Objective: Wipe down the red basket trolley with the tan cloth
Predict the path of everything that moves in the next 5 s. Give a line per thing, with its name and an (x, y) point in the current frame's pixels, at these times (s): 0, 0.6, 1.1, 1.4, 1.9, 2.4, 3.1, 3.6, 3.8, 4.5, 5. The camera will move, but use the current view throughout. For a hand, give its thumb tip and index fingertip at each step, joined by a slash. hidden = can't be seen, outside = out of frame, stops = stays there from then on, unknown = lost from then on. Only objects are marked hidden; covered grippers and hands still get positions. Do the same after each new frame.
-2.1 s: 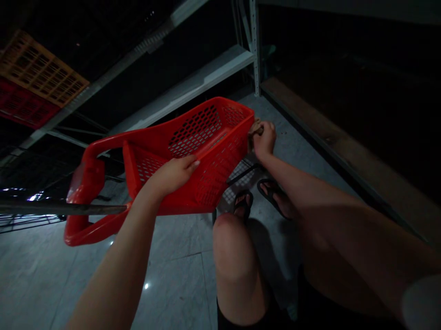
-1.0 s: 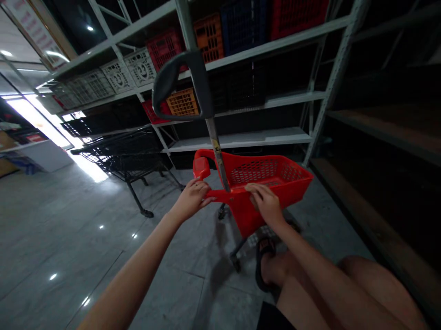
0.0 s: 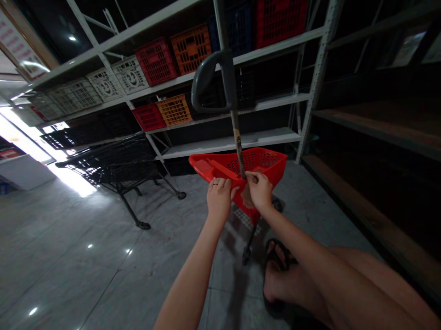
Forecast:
red basket trolley: (247, 179) (236, 171) (244, 174) (260, 176) (278, 175) (285, 177) (285, 178) (289, 179) (293, 175) (277, 183) (287, 184)
tan cloth: (247, 192) (250, 171) (278, 170) (299, 162) (310, 159) (327, 161) (341, 158) (319, 173) (310, 179) (319, 164) (277, 187)
left hand: (236, 188)/(231, 186) (227, 165)/(229, 161) (251, 163)/(250, 158) (245, 168)/(236, 174) (270, 166)/(257, 177) (270, 169)/(255, 179) (271, 169)/(260, 180) (286, 175)/(276, 171) (320, 186)/(299, 156) (341, 177)/(340, 163) (271, 190)/(274, 178)
right hand: (248, 177)/(245, 174) (247, 171)/(243, 168) (269, 157)/(266, 162) (293, 149)/(289, 154) (282, 159)/(273, 160) (327, 155)/(322, 162) (317, 154)/(301, 157) unknown

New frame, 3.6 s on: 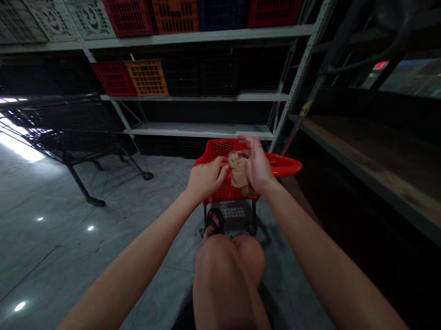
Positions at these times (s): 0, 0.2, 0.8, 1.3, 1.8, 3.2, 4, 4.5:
tan cloth: (256, 170) (246, 175) (260, 162) (216, 179) (250, 169) (215, 171) (256, 176) (261, 152)
left hand: (227, 168)/(223, 164) (251, 183)/(242, 151) (273, 177)/(277, 164) (208, 181)/(216, 170) (264, 184)/(270, 173) (213, 171)/(220, 169) (252, 171)/(270, 174) (264, 148)/(270, 149)

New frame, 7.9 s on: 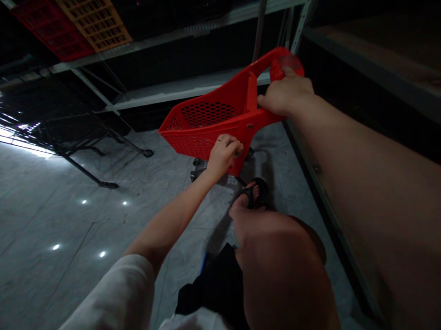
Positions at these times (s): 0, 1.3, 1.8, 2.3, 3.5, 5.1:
red basket trolley: (220, 126) hidden (224, 123) (222, 122) (226, 124) (247, 130)
tan cloth: (232, 149) (227, 158) (249, 143) (236, 139) (239, 153) hidden
left hand: (238, 145)/(240, 149) (227, 165)/(234, 164) (245, 151)/(248, 145) (237, 143)/(237, 140) (239, 163)/(243, 156) unknown

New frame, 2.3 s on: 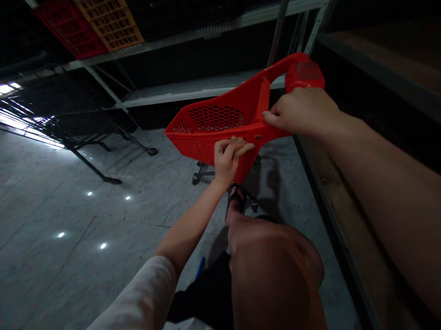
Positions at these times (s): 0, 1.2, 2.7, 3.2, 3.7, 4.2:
red basket trolley: (227, 128) (231, 131) (252, 139) (255, 137) (253, 139) (253, 145)
tan cloth: (240, 147) (242, 161) hidden (206, 161) (235, 172) (253, 142)
left hand: (241, 151)/(241, 148) (243, 170)/(247, 164) unknown
right hand: (263, 114)/(272, 119) (247, 122)/(254, 124) (286, 130)/(290, 135) (282, 131)/(286, 137) (285, 135)/(288, 142) (288, 143)/(291, 150)

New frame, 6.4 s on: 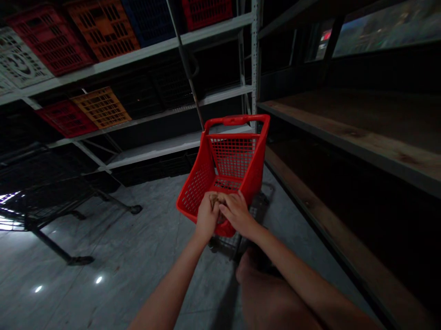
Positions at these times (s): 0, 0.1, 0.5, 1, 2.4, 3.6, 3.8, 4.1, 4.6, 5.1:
red basket trolley: (224, 176) (223, 175) (218, 174) (215, 173) (219, 173) (216, 168) (216, 166) (214, 166) (217, 165) (221, 167)
tan cloth: (218, 199) (220, 198) (234, 196) (240, 199) (243, 191) (229, 210) (225, 207) (238, 161) (233, 210) (240, 195)
left hand: (217, 202)/(220, 195) (221, 201)/(222, 190) (221, 216)/(215, 217) (219, 215)/(206, 224) (219, 220)/(205, 228) (219, 201)/(213, 214) (217, 198)/(211, 210) (216, 202)/(211, 214) (221, 199)/(215, 210) (227, 204)/(220, 218)
right hand: (223, 199)/(218, 193) (223, 200)/(219, 190) (249, 200)/(240, 191) (237, 197)/(237, 194) (242, 192)/(242, 186) (225, 213)/(225, 205) (222, 210)/(222, 203) (235, 166)/(236, 162) (231, 210)/(231, 207) (237, 195)/(238, 194)

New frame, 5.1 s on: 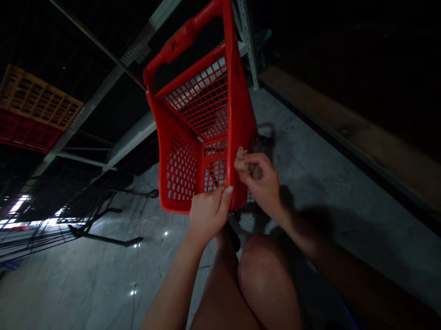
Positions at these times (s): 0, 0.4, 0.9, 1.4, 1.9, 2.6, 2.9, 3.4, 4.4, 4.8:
red basket trolley: (204, 130) (205, 132) (207, 134) (206, 135) (204, 137) (188, 141) (188, 142) (180, 145) (159, 171) (148, 181)
tan cloth: (245, 164) (250, 131) (248, 181) (249, 153) (249, 142) (244, 171) (222, 177) (213, 191) (217, 149) (218, 135)
left hand: (229, 185)/(226, 201) (229, 188)/(225, 205) (228, 183)/(224, 202) (230, 184)/(226, 201) (233, 187)/(229, 199) (216, 183)/(219, 178) (199, 198)/(195, 200) (207, 192)/(204, 196) (202, 210)/(193, 203) (206, 198)/(197, 197)
right hand: (241, 164)/(243, 162) (248, 135)/(251, 133) (243, 185)/(246, 184) (247, 156)/(250, 156) (245, 141)/(250, 140) (240, 178)/(241, 172) (228, 177)/(216, 179) (223, 195)/(211, 196) unknown

